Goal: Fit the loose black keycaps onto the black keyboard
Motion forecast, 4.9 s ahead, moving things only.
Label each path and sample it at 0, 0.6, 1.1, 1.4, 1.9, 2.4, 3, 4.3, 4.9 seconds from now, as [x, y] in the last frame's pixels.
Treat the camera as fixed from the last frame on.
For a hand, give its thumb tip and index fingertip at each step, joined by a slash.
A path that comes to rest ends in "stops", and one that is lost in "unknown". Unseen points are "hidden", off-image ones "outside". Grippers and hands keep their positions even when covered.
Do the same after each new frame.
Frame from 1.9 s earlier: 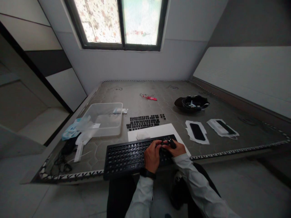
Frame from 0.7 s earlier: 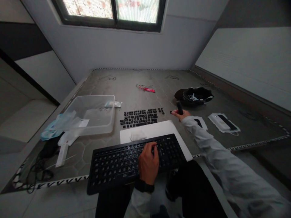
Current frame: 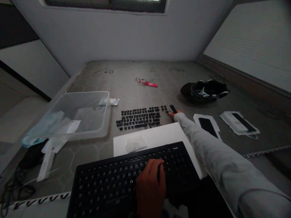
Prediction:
black keycap puller brush tool: [178, 109] [172, 110] [183, 105] [194, 120] [199, 160] [187, 159] [190, 160] [185, 156] [182, 165]
left hand: [160, 166]/[164, 164] [161, 167]/[165, 164] [155, 167]/[158, 162] [158, 170]/[162, 164] [157, 175]/[164, 168] [157, 173]/[164, 167] [157, 175]/[165, 176] [156, 173]/[164, 167] [159, 169]/[163, 166]

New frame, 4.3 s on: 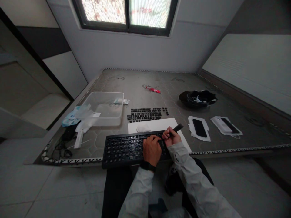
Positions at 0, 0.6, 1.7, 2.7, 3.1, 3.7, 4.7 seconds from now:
black keycap puller brush tool: [175, 130] [173, 134] hidden [169, 142] [172, 142] [171, 142] [169, 141]
left hand: [157, 143]/[162, 140] [159, 141]/[161, 139] [160, 141]/[162, 141] [159, 140]/[161, 140] [163, 142]/[159, 135] [164, 144]/[157, 131] [159, 139]/[160, 133]

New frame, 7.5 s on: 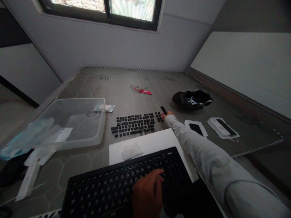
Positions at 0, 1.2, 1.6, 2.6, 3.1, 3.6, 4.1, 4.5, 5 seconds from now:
black keycap puller brush tool: hidden outside outside outside outside [211, 202] [193, 183] [189, 176] [186, 171]
left hand: [157, 178]/[163, 173] [162, 198]/[166, 190] outside outside/[159, 211] outside/[158, 203] outside/[164, 205] outside/[164, 204] stops

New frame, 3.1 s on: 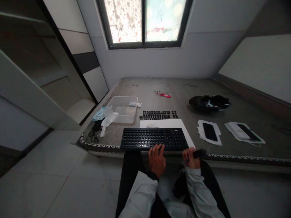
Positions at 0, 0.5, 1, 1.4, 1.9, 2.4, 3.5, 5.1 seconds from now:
black keycap puller brush tool: [198, 154] [189, 139] [183, 134] [182, 132] [181, 130] [180, 129] [177, 127] hidden
left hand: [163, 156]/[164, 146] [167, 157]/[167, 145] [165, 157]/[167, 145] [165, 156]/[167, 146] [165, 157]/[167, 146] [165, 157]/[168, 146] [165, 157]/[168, 146] [165, 148]/[167, 143]
right hand: [190, 150]/[189, 155] [183, 136]/[182, 141] [179, 130]/[178, 136] [178, 128]/[177, 134] [176, 127]/[176, 133] [175, 126]/[175, 131] [172, 127]/[173, 131] unknown

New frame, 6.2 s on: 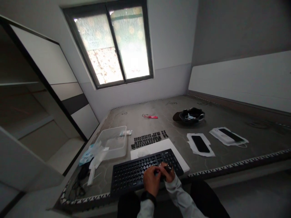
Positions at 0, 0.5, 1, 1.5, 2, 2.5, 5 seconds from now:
black keycap puller brush tool: [167, 169] [169, 167] [171, 165] [166, 170] [167, 172] [167, 175] [169, 136]
small black keycap: hidden [156, 173] [157, 169] [158, 168] [157, 168] [157, 172] [167, 138]
left hand: [158, 171]/[160, 171] [160, 173]/[161, 172] [157, 167]/[159, 168] [157, 167]/[159, 167] [157, 168]/[159, 166] [158, 172]/[159, 170] [149, 176]/[152, 170]
right hand: [159, 167]/[161, 173] [163, 165]/[164, 173] [164, 162]/[165, 169] [160, 167]/[159, 167] [161, 168]/[159, 166] [163, 172]/[159, 171] [168, 140]/[169, 139]

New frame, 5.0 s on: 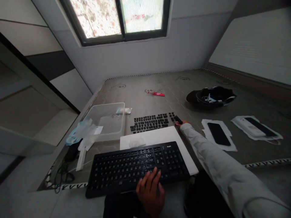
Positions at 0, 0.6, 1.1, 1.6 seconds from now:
black keycap puller brush tool: [178, 120] [178, 119] [182, 119] [192, 132]
left hand: [156, 182]/[161, 173] [157, 180]/[161, 173] [156, 182]/[161, 174] [156, 187]/[155, 177]
right hand: [176, 124]/[177, 124] [175, 124]/[178, 124] [179, 121]/[180, 124] [182, 133]/[181, 134]

